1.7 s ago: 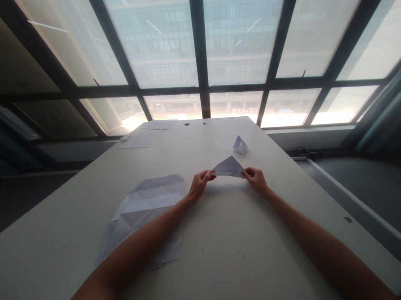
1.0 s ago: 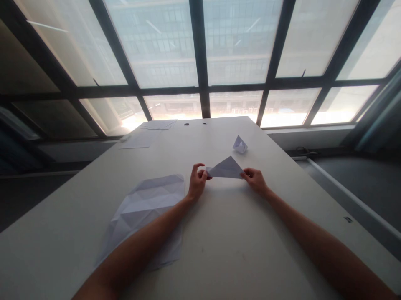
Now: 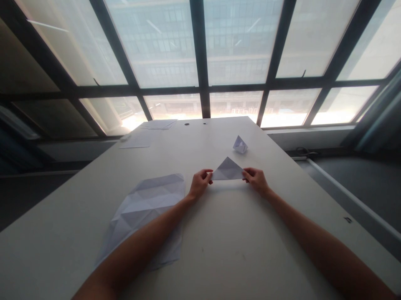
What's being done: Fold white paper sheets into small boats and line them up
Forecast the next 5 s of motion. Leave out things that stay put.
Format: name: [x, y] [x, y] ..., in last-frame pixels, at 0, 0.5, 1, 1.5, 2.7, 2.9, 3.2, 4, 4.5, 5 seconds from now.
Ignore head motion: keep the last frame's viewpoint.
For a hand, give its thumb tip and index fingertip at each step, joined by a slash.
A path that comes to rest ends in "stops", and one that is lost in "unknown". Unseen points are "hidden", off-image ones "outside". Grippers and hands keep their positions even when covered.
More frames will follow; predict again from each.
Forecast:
white folded paper boat: [227, 170] [227, 179] [226, 185] [227, 182] [228, 182] [228, 180] [222, 183] [219, 183] [230, 185] [228, 187]
left hand: [213, 173]/[213, 172] [212, 182]/[215, 176] [220, 193]/[228, 182] [221, 192]/[227, 181] [222, 189]/[220, 175] [219, 183]/[221, 172] [216, 174]/[219, 167] [216, 178]/[215, 165] [227, 194]/[233, 184] [229, 199]/[229, 180]
right hand: [242, 171]/[241, 171] [243, 176]/[242, 169] [235, 184]/[234, 182] [230, 185]/[229, 177] [236, 182]/[233, 176] [233, 178]/[235, 168] [230, 180]/[226, 173] [229, 182]/[226, 171] [234, 183]/[228, 177] [232, 187]/[226, 177]

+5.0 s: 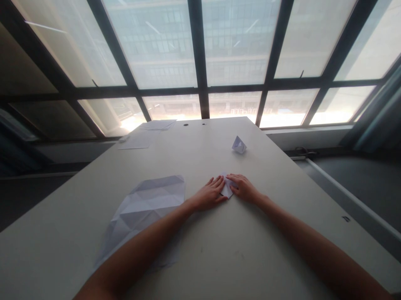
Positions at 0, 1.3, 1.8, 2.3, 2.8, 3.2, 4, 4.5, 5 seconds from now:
left hand: [228, 199]/[229, 180] [219, 183]/[223, 180] [224, 194]/[224, 177] [221, 186]/[224, 182] [214, 184]/[224, 177] [223, 193]/[223, 177] [224, 191]/[222, 184] [217, 181]/[223, 178] [223, 184]/[219, 175]
right hand: [231, 187]/[225, 177] [234, 182]/[229, 177] [228, 192]/[226, 177] [228, 184]/[226, 185] [234, 185]/[222, 178] [224, 191]/[221, 177] [225, 189]/[219, 185] [230, 181]/[226, 175] [227, 182]/[226, 172]

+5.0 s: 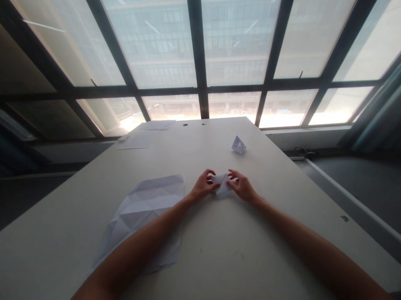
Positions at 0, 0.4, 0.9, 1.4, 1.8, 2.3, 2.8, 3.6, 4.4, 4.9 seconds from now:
white folded paper boat: [222, 184] [223, 190] [223, 180] [220, 173] [220, 180] [223, 193] [222, 184] [218, 176] [218, 187] [222, 182]
left hand: [223, 184]/[218, 175] [225, 184]/[220, 190] [217, 174]/[218, 178] [208, 168]/[208, 168] [218, 178]/[219, 175] [213, 171]/[214, 173] [219, 178]/[222, 180] [208, 168]/[209, 166] [222, 182]/[223, 183] [220, 184]/[222, 183]
right hand: [227, 182]/[226, 172] [226, 185]/[224, 179] [230, 176]/[233, 179] [234, 174]/[237, 175] [223, 186]/[225, 185] [223, 195]/[228, 197] [221, 193]/[226, 197] [224, 193]/[226, 198] [226, 179]/[228, 189] [230, 183]/[231, 188]

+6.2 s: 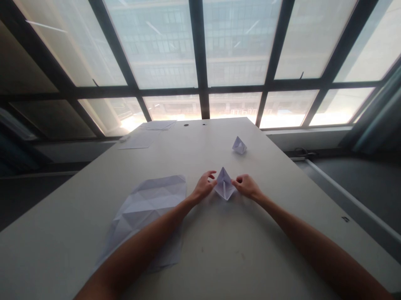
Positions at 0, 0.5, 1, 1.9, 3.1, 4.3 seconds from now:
white folded paper boat: [224, 184] [224, 184] [222, 185] [256, 145] stops
creased white paper sheet: [150, 214] [150, 214] [150, 214] [150, 214] [150, 214] [185, 208]
left hand: [217, 181]/[217, 172] [210, 174]/[211, 170] [210, 175]/[211, 170] [209, 178]/[210, 171] [216, 175]/[220, 172] [183, 171]/[189, 168]
right hand: [233, 181]/[237, 187] [228, 179]/[230, 185] [225, 184]/[227, 187] [257, 143]/[257, 142] [244, 153]/[246, 160] [210, 167]/[214, 171]

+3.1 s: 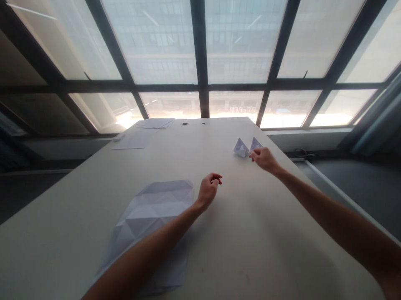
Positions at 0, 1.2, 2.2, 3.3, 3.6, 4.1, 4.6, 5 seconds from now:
creased white paper sheet: [155, 223] [185, 218] [228, 202] [230, 206] [228, 205] [228, 202] stops
left hand: [216, 181]/[221, 177] [182, 177]/[188, 174] [216, 199]/[216, 184] [229, 210]/[231, 191] [229, 210]/[230, 189] [224, 201]/[216, 182] [223, 201]/[227, 188] [227, 204]/[229, 191]
right hand: [246, 157]/[248, 165] [211, 173]/[214, 175] [243, 203]/[238, 189] [241, 192]/[239, 177] [228, 204]/[227, 188] [242, 190]/[244, 178] [242, 189]/[243, 177] [235, 197]/[235, 189]

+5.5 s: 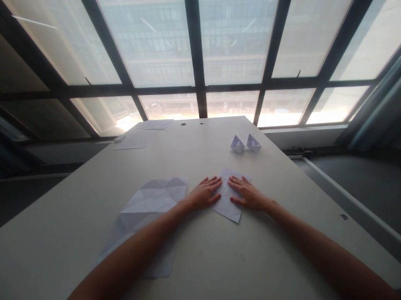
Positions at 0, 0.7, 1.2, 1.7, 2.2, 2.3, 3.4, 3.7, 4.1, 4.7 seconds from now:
left hand: [221, 196]/[224, 182] [221, 198]/[223, 181] [219, 186]/[217, 189] [215, 182]/[217, 173] [224, 198]/[228, 183] [224, 198]/[228, 183] [221, 196]/[222, 180] [222, 205]/[225, 183] [221, 195]/[223, 188] [218, 185]/[222, 178]
right hand: [233, 197]/[228, 182] [232, 198]/[230, 180] [234, 188]/[233, 190] [236, 183]/[236, 172] [226, 195]/[224, 181] [224, 198]/[223, 182] [234, 192]/[229, 182] [229, 199]/[227, 186] [231, 199]/[226, 188] [237, 182]/[241, 191]

